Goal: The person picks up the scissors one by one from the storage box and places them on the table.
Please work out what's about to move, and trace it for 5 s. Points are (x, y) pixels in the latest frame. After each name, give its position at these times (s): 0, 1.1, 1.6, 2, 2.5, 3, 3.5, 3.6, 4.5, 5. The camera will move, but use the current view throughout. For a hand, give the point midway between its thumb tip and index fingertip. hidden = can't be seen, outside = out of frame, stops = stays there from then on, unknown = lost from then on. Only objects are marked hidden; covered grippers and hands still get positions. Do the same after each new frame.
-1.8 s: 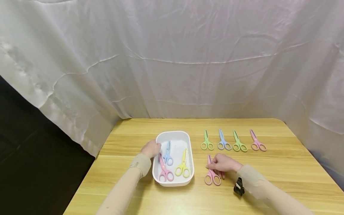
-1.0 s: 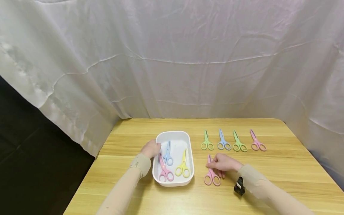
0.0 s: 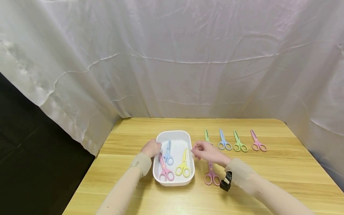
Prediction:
right hand: (193, 152) (171, 139) (169, 139) (170, 143) (170, 146) (167, 152) (168, 156) stops

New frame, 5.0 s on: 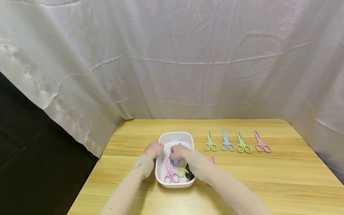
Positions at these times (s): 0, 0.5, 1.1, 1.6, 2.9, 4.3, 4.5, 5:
right hand: (173, 157) (173, 158) (172, 160) (172, 159) (177, 148) (179, 148) (177, 152) (176, 149)

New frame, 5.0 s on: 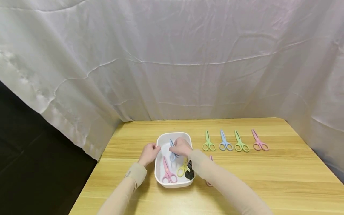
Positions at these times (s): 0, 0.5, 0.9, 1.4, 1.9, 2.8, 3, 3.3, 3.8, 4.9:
blue scissors: (174, 152) (175, 149) (180, 147) (187, 148) (195, 151) (207, 154) (210, 155) (214, 156) (221, 158) (226, 165)
right hand: (174, 149) (174, 147) (178, 145) (184, 146) (192, 148) (204, 152) (207, 153) (210, 153) (218, 156) (223, 163)

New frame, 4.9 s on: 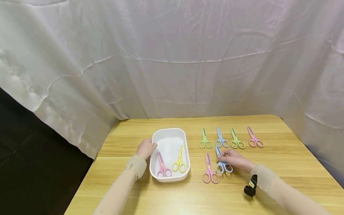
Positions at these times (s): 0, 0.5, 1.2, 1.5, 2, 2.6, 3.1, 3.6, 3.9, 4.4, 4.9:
blue scissors: (222, 162) (223, 163) (228, 166) (229, 166) stops
right hand: (219, 160) (222, 161) (227, 164) (228, 164) (230, 166) (232, 166) (230, 164) (230, 164) (230, 166) (230, 167) (230, 162)

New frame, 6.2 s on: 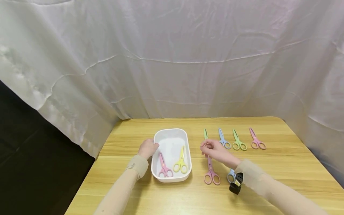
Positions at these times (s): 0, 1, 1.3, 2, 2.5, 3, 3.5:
right hand: (201, 149) (181, 163) (179, 165) (166, 165) (162, 163) stops

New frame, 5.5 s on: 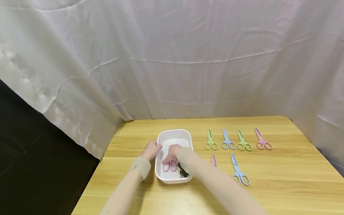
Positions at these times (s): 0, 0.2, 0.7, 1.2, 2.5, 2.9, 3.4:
pink scissors: hidden (170, 162) (171, 163) (171, 162) (173, 153) stops

